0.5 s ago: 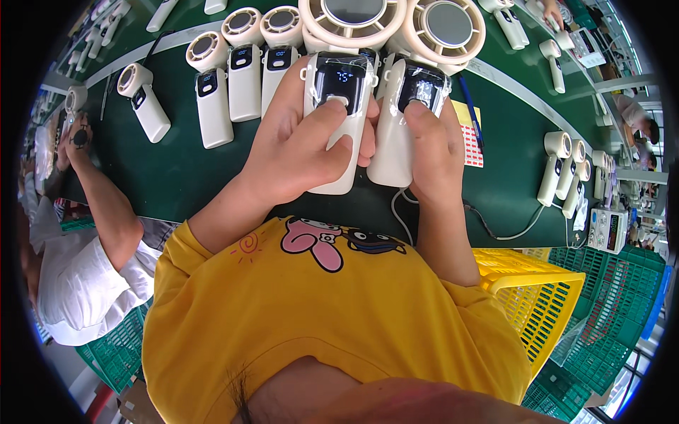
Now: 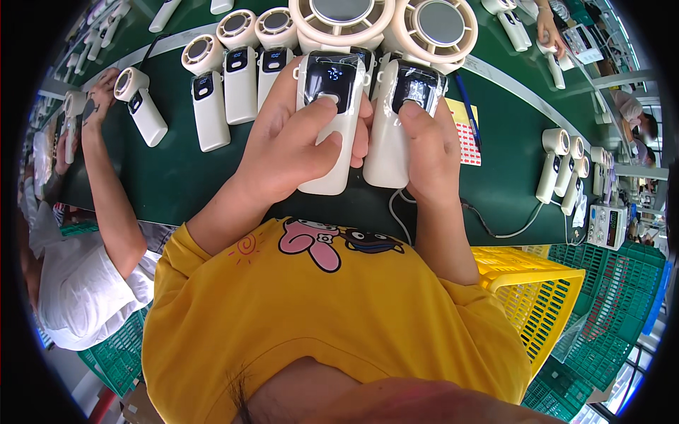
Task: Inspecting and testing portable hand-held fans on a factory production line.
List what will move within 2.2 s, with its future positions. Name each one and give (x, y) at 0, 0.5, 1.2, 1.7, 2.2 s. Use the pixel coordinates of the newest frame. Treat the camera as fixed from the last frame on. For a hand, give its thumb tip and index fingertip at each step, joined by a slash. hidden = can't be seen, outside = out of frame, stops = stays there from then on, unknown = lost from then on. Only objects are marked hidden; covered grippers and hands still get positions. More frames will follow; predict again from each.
white hand-held fan: (330, 90) (183, 83) (178, 95) (182, 85) (180, 84)
white hand-held fan: (414, 93) (491, 90) (487, 93) (455, 90) (438, 104)
left hand: (330, 133)/(345, 69) (184, 80)/(185, 73) (181, 97)/(184, 96) (206, 87)/(182, 81) (182, 102)/(175, 88)
right hand: (405, 108)/(391, 81) (507, 96)/(492, 89) (496, 95)/(487, 104) (477, 82)/(478, 92) (468, 28)/(481, 14)

